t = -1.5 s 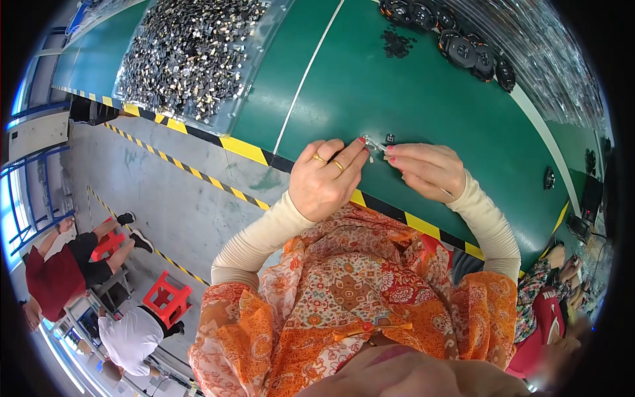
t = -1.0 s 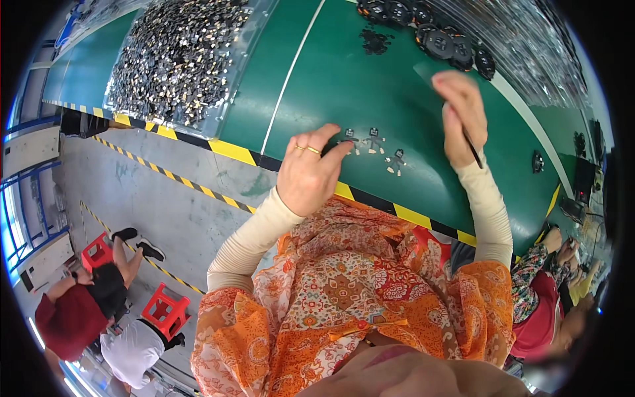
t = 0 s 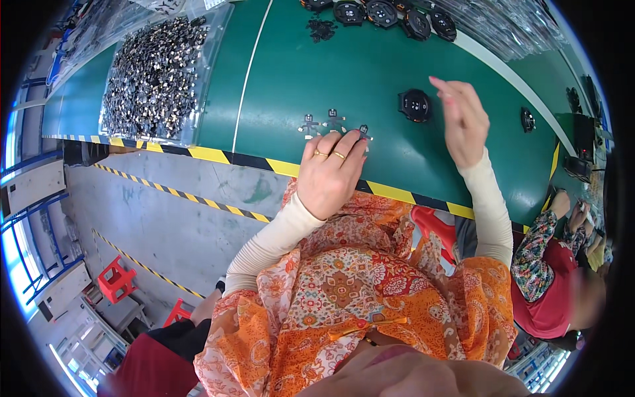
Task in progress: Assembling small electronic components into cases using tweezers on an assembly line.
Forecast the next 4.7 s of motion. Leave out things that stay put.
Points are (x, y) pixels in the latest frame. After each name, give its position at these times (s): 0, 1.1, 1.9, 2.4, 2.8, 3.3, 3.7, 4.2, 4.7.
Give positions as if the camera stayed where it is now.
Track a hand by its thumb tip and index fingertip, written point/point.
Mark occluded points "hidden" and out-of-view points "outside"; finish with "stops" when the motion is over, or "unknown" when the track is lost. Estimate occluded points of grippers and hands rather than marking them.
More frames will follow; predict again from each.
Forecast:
metal tweezers: hidden (380, 141) (380, 139) (386, 144) (378, 141) (379, 140) (379, 138) (380, 144) (468, 146)
round black watch case: (415, 105) (415, 105) (415, 105) (415, 105) (415, 105) (415, 105) (415, 105) (415, 105) (410, 120)
small flex circuit: (364, 134) (364, 135) (365, 136) (365, 135) (364, 135) (365, 135) (365, 135) (365, 134) (444, 110)
left hand: (357, 160)/(363, 142) (357, 163)/(362, 142) (353, 163)/(361, 144) (350, 161)/(364, 141) (351, 165)/(361, 145) (350, 163)/(360, 143) (350, 161)/(361, 143) (350, 160)/(361, 140) (395, 150)/(410, 128)
right hand: (438, 97)/(431, 82) (407, 167)/(394, 158) (409, 161)/(398, 152) (405, 173)/(399, 162) (403, 166)/(395, 157) (407, 161)/(396, 153) (406, 160)/(398, 152) (410, 176)/(391, 167) (470, 149)/(465, 136)

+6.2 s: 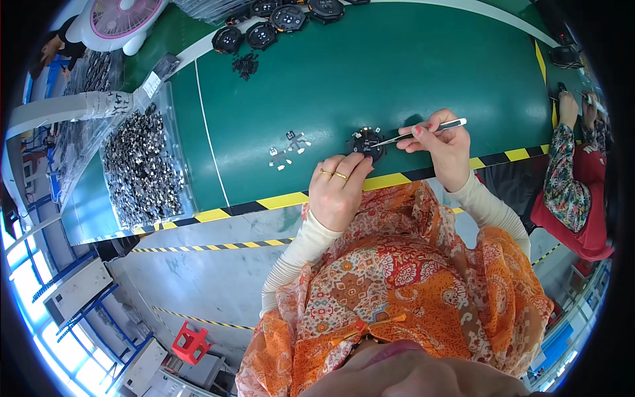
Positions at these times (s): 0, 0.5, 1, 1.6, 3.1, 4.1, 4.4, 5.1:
metal tweezers: (417, 133) (417, 130) hidden hidden (426, 116) (423, 126) (426, 127) (406, 131)
round black watch case: (366, 145) (367, 145) (398, 114) (474, 60) stops
round black watch case: outside outside outside outside (366, 139) (373, 149) (374, 149) (415, 91)
small flex circuit: (368, 137) (368, 138) (398, 105) (477, 56) stops
small flex circuit: (296, 141) (296, 141) (296, 141) (296, 141) (372, 112) (376, 142) (378, 141) (422, 83)
left hand: (362, 172)/(368, 161) (363, 172)/(369, 160) (354, 176)/(371, 156) (357, 176)/(371, 156) (359, 173)/(362, 147) (366, 177)/(372, 164) (364, 183)/(375, 162) (348, 178)/(370, 158)
right hand: (417, 127)/(428, 126) (414, 124)/(422, 121) (420, 123)/(402, 111) (370, 16)/(355, 5) (421, 115)/(418, 105) (419, 120)/(431, 118) (421, 120)/(428, 116) (430, 114)/(417, 93)

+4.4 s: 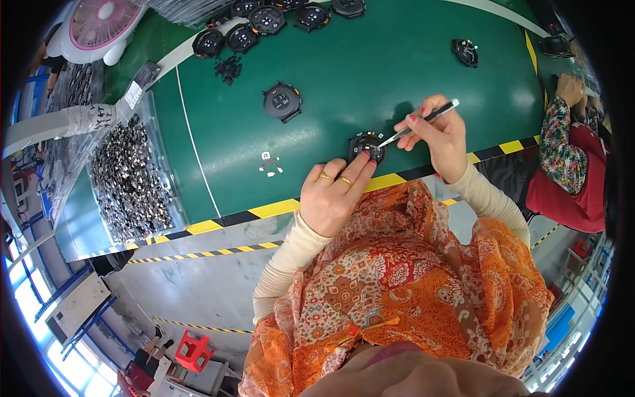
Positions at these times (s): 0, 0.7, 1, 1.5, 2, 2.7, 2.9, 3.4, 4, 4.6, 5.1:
metal tweezers: (418, 123) (397, 128) (388, 130) (374, 134) (308, 154) (417, 100) (430, 121) (419, 129) (414, 129) (403, 131) (401, 128)
round black watch case: (366, 149) (406, 86) (423, 76) (449, 62) stops
round black watch case: (348, 6) (348, 6) (348, 6) (357, 89) (353, 106) (354, 107) (360, 128) (364, 154) (349, 146) stops
small flex circuit: (369, 141) (412, 78) (428, 70) (452, 59) stops
small flex circuit: (269, 164) (269, 164) (269, 164) (269, 164) (271, 160) (365, 75) (378, 104) (369, 123) (360, 130) (351, 140) (351, 139)
left hand: (357, 183)/(367, 162) (340, 179)/(362, 158) (344, 178)/(364, 157) (357, 186)/(371, 165) (283, 173)/(275, 160) (347, 146)/(351, 119) (359, 161)/(369, 135) (338, 180)/(350, 153) (342, 178)/(352, 155) (349, 172)/(351, 161) (348, 173)/(351, 161)
right hand: (412, 116)/(420, 111) (420, 109)/(407, 88) (387, 34)/(383, 8) (367, 116)/(360, 100) (334, 179)/(318, 171) (416, 97)/(404, 88) (428, 116)/(420, 104) (418, 124)/(413, 116) (413, 123)/(415, 116) (396, 127)/(407, 126) (394, 124)/(403, 122)

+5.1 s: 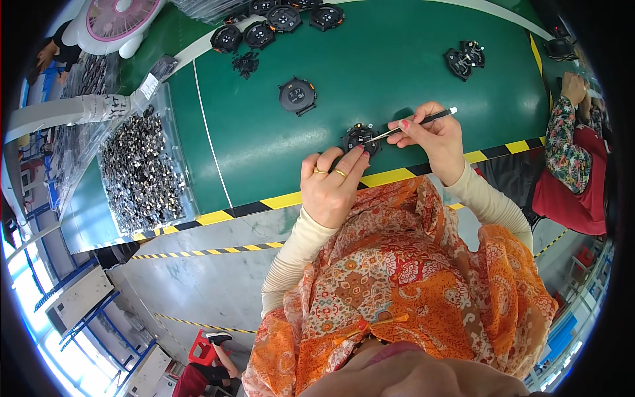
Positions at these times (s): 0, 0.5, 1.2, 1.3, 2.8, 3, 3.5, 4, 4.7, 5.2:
metal tweezers: (412, 125) (383, 163) (417, 96) (423, 90) (372, 32) (376, 34) (371, 47) (264, 121) (264, 109) (264, 99)
round black watch case: (361, 141) (363, 142) (411, 76) (420, 69) (471, 48) stops
small flex circuit: (363, 134) (362, 134) (413, 68) (422, 62) hidden hidden hidden hidden hidden hidden
handful of small flex circuits: hidden hidden hidden hidden (142, 167) (132, 164) (158, 120) (213, 139) (206, 149) (205, 140)
small flex circuit: hidden hidden hidden hidden hidden hidden hidden hidden (300, 110) (331, 118)
left hand: (360, 169)/(363, 156) (358, 167)/(362, 153) (348, 167)/(360, 156) (348, 168)/(360, 156) (147, 152)/(131, 167) (136, 156)/(129, 163) (163, 128)/(153, 124) (248, 154)/(214, 134) (264, 137)/(245, 121) (228, 143)/(221, 131)
right hand: (405, 121)/(414, 120) (394, 147)/(377, 133) (432, 100)/(415, 80) (439, 94)/(423, 72) (367, 26)/(359, 20) (368, 29)/(361, 21) (363, 37)/(357, 32) (260, 117)/(236, 110) (308, 95)/(304, 90) (271, 104)/(253, 98)

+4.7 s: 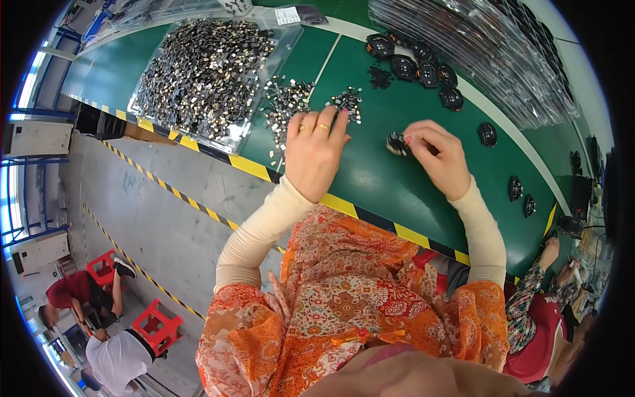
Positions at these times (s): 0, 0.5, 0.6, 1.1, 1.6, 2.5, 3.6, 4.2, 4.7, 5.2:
metal tweezers: (366, 119) (374, 114) (345, 103) (388, 121) (359, 123) (369, 153) hidden (405, 160) (418, 150) (384, 163)
small flex circuit: (398, 145) (406, 166) (406, 166) (406, 166) (406, 166) (406, 166) (406, 166) (410, 173) (418, 178) (427, 176)
left hand: (347, 139)/(347, 115) (316, 118)/(321, 105) (328, 128)/(330, 119) (338, 148)/(337, 132) (323, 146)/(322, 134) (333, 156)/(332, 148) (357, 182)/(360, 164) (382, 180)/(387, 164) (366, 160)/(369, 140) (353, 154)/(360, 139)
right hand: (410, 140)/(410, 134) (375, 121)/(367, 105) (351, 110)/(343, 95) (378, 140)/(370, 132) (363, 130)/(354, 120) (371, 148)/(369, 137) (413, 143)/(408, 131) (407, 168)/(404, 157) (410, 166)/(404, 159) (390, 160)/(382, 154)

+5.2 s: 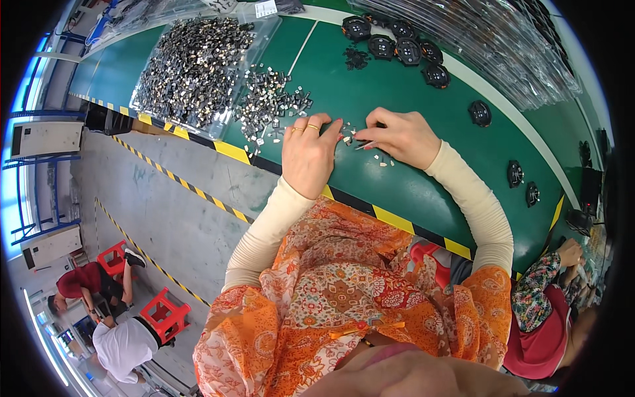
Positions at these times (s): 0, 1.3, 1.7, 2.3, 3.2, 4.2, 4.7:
metal tweezers: (365, 145) (428, 94) (417, 91) (398, 86) (407, 107) (393, 164) (394, 162)
round black watch case: (382, 47) (422, 74) (426, 79) stops
round black watch case: (408, 52) (450, 78) stops
round black watch case: (436, 75) (466, 90) stops
small flex circuit: (383, 159) (383, 159) (383, 159) (384, 143) (384, 145) (388, 143) (390, 142)
left hand: (333, 137)/(338, 121) (366, 188)/(375, 174) (370, 181)/(373, 157) (379, 183)/(385, 159) (379, 183)/(381, 165) (373, 181)/(379, 165) (370, 180)/(377, 166)
right hand: (372, 142)/(362, 136) (433, 97)/(430, 78) (428, 122)/(424, 107) (390, 88)/(381, 76) (402, 109)/(393, 96) (413, 189)/(405, 181) (417, 185)/(408, 177)

